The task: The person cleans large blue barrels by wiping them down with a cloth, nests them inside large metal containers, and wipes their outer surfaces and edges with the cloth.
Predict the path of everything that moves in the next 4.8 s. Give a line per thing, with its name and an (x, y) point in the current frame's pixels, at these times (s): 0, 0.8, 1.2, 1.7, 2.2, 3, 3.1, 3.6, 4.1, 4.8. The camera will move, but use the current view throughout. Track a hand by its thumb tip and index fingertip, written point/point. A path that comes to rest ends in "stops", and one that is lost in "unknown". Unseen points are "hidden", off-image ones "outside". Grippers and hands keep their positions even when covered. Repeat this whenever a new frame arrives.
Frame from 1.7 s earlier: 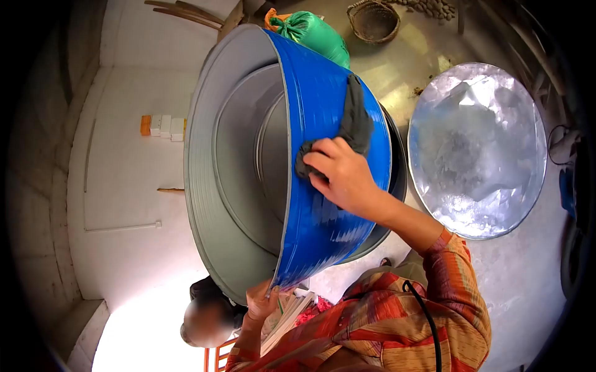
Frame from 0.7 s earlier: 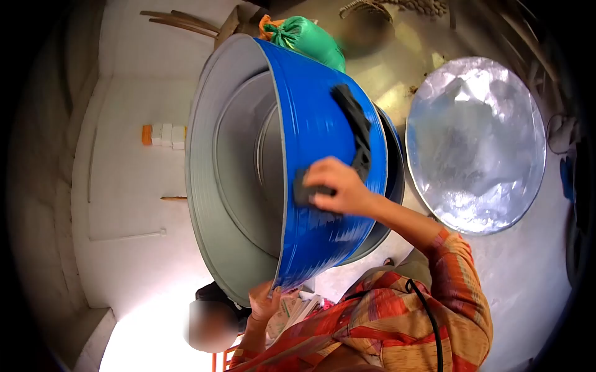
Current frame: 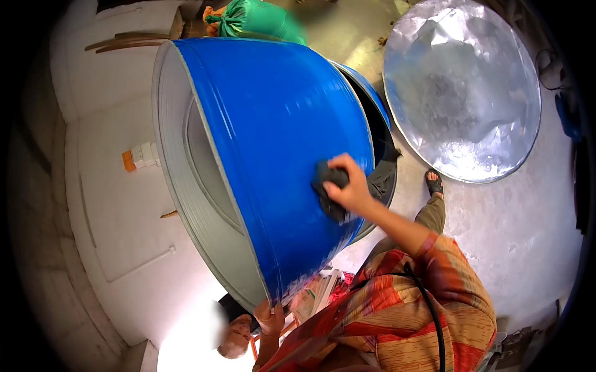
dark grey cloth: (339, 189) (417, 151) (453, 196) (430, 224) (412, 139) (324, 51) (328, 56) (376, 85) (398, 151) (374, 127)
left hand: (279, 303)/(280, 296) (278, 308)/(266, 300) (379, 261)/(376, 232) (421, 236)/(422, 222) (289, 278)/(246, 269) (271, 297)/(272, 291) (253, 285)/(247, 276) (278, 275)/(271, 265) (277, 275)/(268, 263) (280, 276)/(278, 272)
right hand: (325, 179)/(332, 161) (436, 133)/(420, 131) (476, 187)/(458, 171) (448, 199)/(432, 191) (415, 110)/(409, 118) (304, 46)/(305, 45) (309, 49)/(309, 48) (354, 89)/(354, 87) (375, 145)/(374, 142) (366, 114)/(365, 113)

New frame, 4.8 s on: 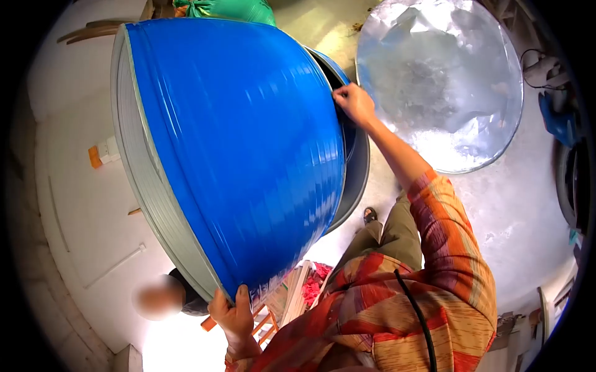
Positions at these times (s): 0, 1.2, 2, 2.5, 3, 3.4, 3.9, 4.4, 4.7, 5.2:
dark grey cloth: (346, 112) (332, 241) (315, 250) (337, 219) (305, 258) (327, 234) (308, 253) (354, 181) (351, 125) (348, 150)
left hand: (240, 286)/(238, 282) (261, 322)/(242, 294) (256, 319)/(250, 305) (255, 321)/(252, 308) (251, 320)/(247, 306) (255, 320)/(253, 307) (255, 335)/(252, 313) (245, 323)/(241, 309) (242, 319)/(240, 309) (245, 324)/(234, 291)
right hand: (336, 97)/(336, 95) (333, 220)/(334, 216) (308, 246)/(310, 243) (340, 217)/(341, 207) (305, 251)/(309, 246) (326, 232)/(329, 225) (312, 243)/(312, 238) (358, 169)/(359, 163) (364, 112)/(355, 107) (342, 132)/(342, 125)

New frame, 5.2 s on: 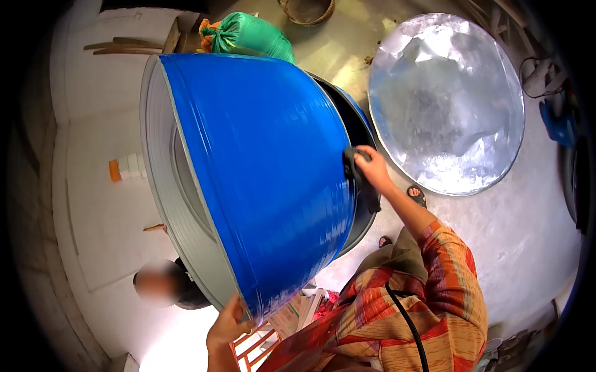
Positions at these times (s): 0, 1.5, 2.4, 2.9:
dark grey cloth: (359, 171) (322, 83) (298, 199) (300, 332)
left hand: (260, 320)/(252, 291) (250, 287)/(243, 274) (246, 351)/(238, 344) (291, 335)/(291, 323)
right hand: (354, 155)/(355, 150) (314, 73)/(313, 71) (294, 197)/(296, 178) (294, 326)/(291, 319)

